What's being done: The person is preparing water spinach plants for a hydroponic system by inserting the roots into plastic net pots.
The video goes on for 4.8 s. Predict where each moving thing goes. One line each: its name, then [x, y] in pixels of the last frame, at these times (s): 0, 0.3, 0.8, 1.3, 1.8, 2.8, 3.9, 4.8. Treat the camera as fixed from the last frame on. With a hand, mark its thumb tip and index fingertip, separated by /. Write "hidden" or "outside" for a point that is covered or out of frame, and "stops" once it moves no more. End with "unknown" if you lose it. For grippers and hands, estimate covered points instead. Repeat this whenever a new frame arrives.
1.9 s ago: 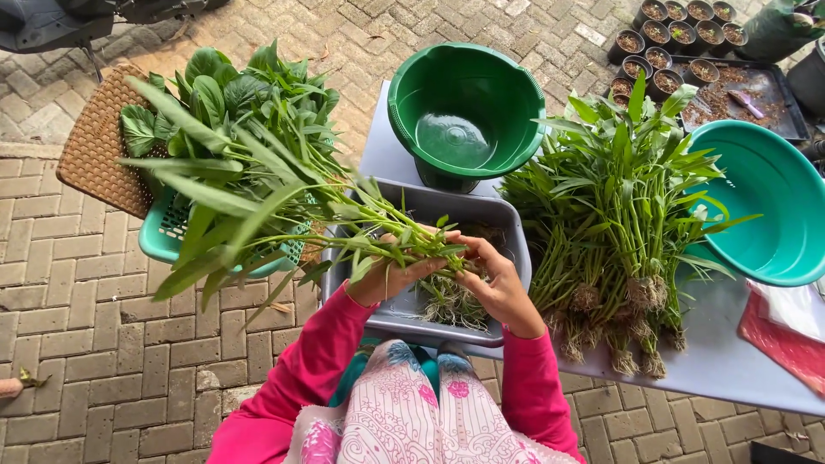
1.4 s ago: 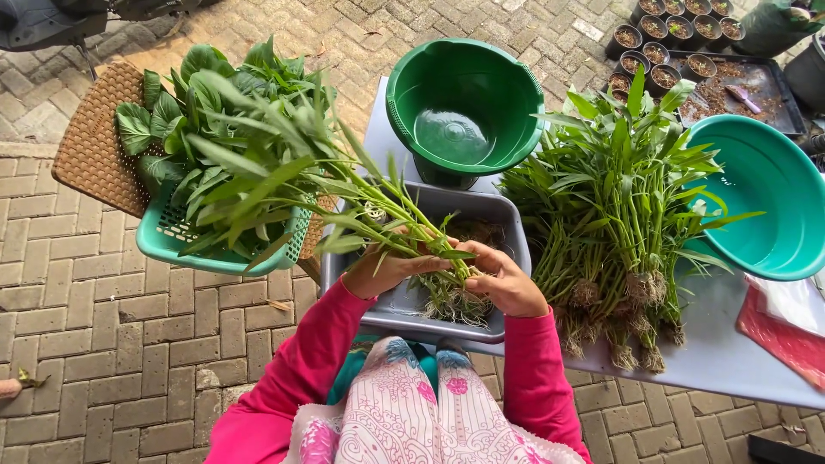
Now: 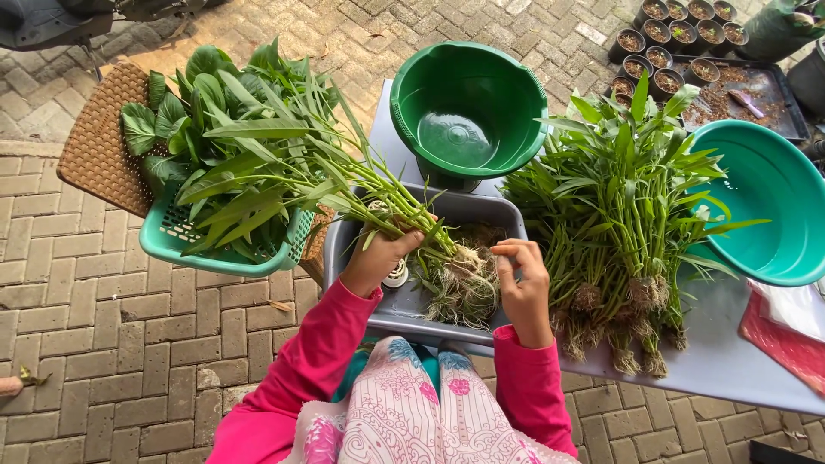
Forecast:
water spinach bunch with bare roots: [329, 180] [336, 182] [336, 172] [337, 168] [358, 165] [348, 161] [355, 150] [370, 151]
left hand: [421, 233]/[431, 221] [428, 233]/[432, 216] [426, 231]/[442, 220] [435, 240]/[442, 241] [433, 237]/[437, 238] [427, 231]/[429, 220] [438, 229]/[429, 217] [446, 235]/[437, 223]
right hand: [495, 260]/[494, 251] [449, 266]/[456, 255] [488, 250]/[479, 248] [476, 249]/[475, 247] [478, 256]/[479, 254] [473, 265]/[478, 251] [468, 258]/[469, 249] [489, 257]/[481, 258]

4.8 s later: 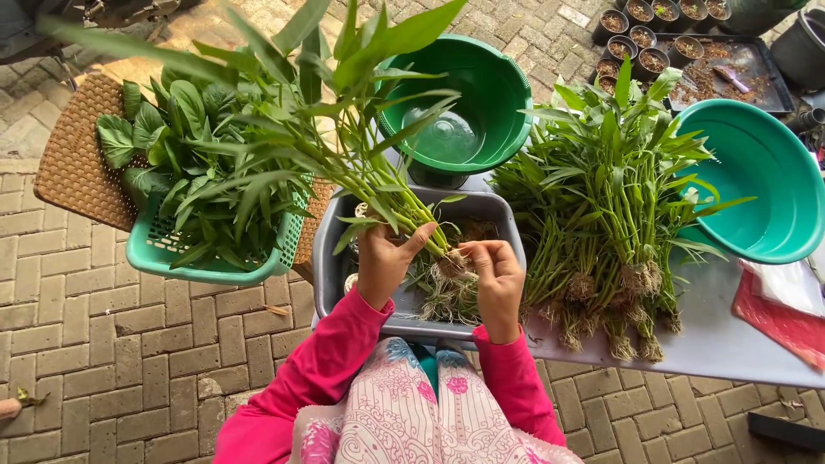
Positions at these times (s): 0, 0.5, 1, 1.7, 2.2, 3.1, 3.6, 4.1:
water spinach bunch with bare roots: [348, 148] [356, 155] [328, 158] [321, 156] [351, 181] [341, 158] [328, 156] [336, 153]
left hand: [431, 229]/[421, 216] [435, 233]/[417, 211] [419, 219]/[403, 204] [421, 220]/[407, 206] [422, 231]/[413, 220] [430, 231]/[429, 227] [411, 216]/[401, 203] [424, 224]/[408, 203]
right hand: [476, 247]/[468, 249] [471, 244]/[468, 249] [470, 251]/[468, 253] [476, 249]/[455, 253] [486, 245]/[475, 259] [454, 277]/[450, 269] [482, 261]/[482, 234] [468, 273]/[470, 245]

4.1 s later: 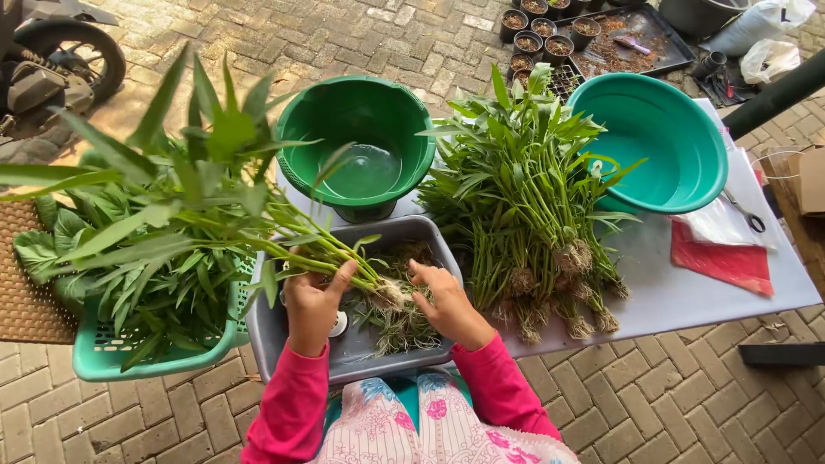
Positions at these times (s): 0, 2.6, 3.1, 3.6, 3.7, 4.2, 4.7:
water spinach bunch with bare roots: [245, 219] hidden hidden hidden hidden hidden [470, 167]
long-stemmed water spinach bunch: hidden [242, 274] [214, 294] [98, 259] [57, 249] [209, 205] [316, 158]
water spinach bunch in black net pot: hidden hidden [142, 296] outside outside [102, 240] [265, 211]
left hand: [351, 264]/[331, 247] [218, 307]/[208, 303] [185, 322]/[174, 319] [112, 310]/[108, 306] [92, 311]/[91, 305] [155, 202]/[169, 199] [174, 151]/[190, 160]

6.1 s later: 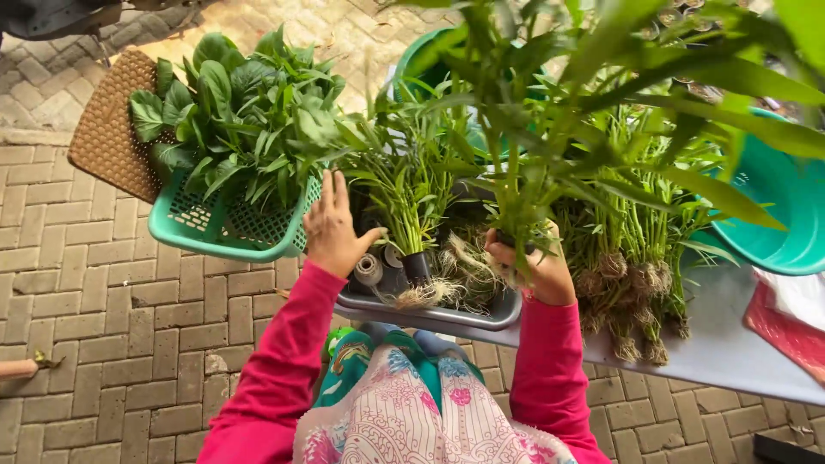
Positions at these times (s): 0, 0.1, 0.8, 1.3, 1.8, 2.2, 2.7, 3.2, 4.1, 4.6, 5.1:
long-stemmed water spinach bunch: [541, 129] [548, 130] [349, 180] [325, 260] [331, 258] [329, 254] [332, 245] [347, 270] [337, 271] [341, 281] [328, 269]
black plastic net pot: [513, 242] [528, 244] [488, 247] [489, 241] [491, 251] [485, 254] [490, 259] [490, 250] [480, 265] [483, 272] [479, 264]
left hand: [385, 231]/[334, 171] [368, 222]/[345, 177] [460, 242]/[464, 218] [442, 245]/[448, 232] [458, 262]/[465, 243] [457, 272]/[462, 256] [463, 268]/[470, 258] [476, 276]/[469, 219] [460, 281]/[474, 256] [455, 287]/[474, 265] [452, 277]/[467, 255]
right hand: [494, 246]/[499, 224] [502, 243]/[511, 221] [476, 263]/[486, 227] [509, 236]/[497, 221] [519, 243]/[506, 232] [500, 243]/[485, 239] [512, 245]/[489, 242] [514, 241]/[501, 220] [508, 240]/[488, 238] [500, 244]/[490, 246] [504, 238]/[485, 234]

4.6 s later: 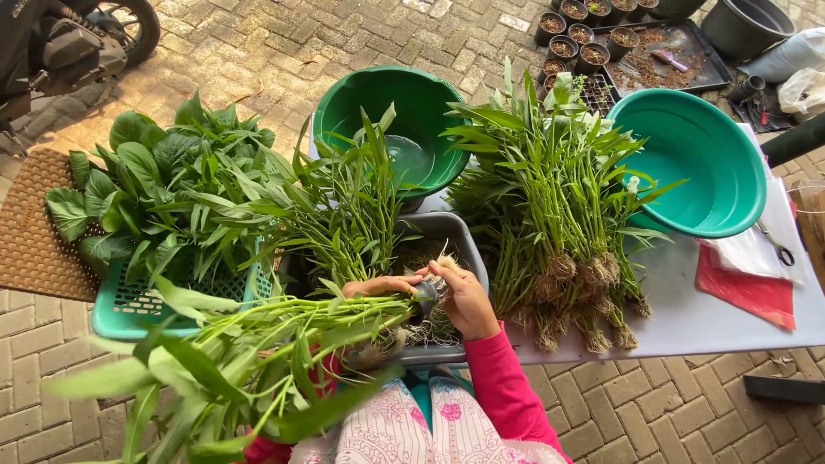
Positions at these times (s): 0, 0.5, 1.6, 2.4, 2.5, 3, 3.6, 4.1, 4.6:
long-stemmed water spinach bunch: [284, 338] [265, 330] [250, 309] [269, 321] [286, 321] [262, 308] [273, 284] [264, 289] [255, 302]
black plastic net pot: [428, 294] [421, 288] [407, 277] [411, 277] [411, 278] [408, 279] [410, 288] [411, 294] [408, 313]
left hand: [399, 317]/[412, 292] [391, 310]/[402, 285] [379, 296]/[384, 265] [385, 299]/[387, 269] [390, 304]/[389, 273] [388, 288]/[384, 270] [384, 289]/[385, 269] [389, 296]/[391, 277] [383, 313]/[388, 292]
right hand: [439, 264]/[430, 268] [439, 258]/[421, 258] [439, 270]/[422, 268] [436, 268]/[427, 286] [437, 267]/[432, 288] [444, 274]/[430, 283] [453, 277]/[435, 271] [449, 288]/[435, 278] [453, 289]/[434, 286]

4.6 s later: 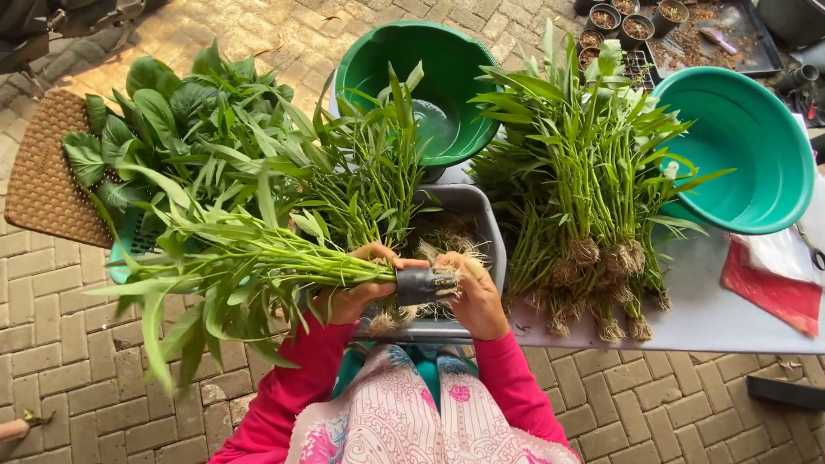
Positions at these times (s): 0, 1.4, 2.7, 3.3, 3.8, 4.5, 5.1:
long-stemmed water spinach bunch: [258, 264] [143, 341] [207, 279] [249, 250] [119, 252] [50, 341] [103, 322]
black plastic net pot: [415, 286] [339, 324] [363, 263] [422, 267] [471, 263] [299, 301] [300, 306]
left hand: [389, 285]/[395, 264] [307, 331]/[335, 320] [337, 277]/[337, 251] [396, 266]/[403, 249] [255, 228]/[276, 226] [219, 262]/[232, 253] [287, 275]/[289, 231]
right hand: [462, 265]/[443, 262] [402, 294]/[414, 293] [473, 249]/[471, 254] [421, 290]/[430, 241] [475, 284]/[480, 258] [323, 317]/[306, 283] [361, 266]/[359, 247]

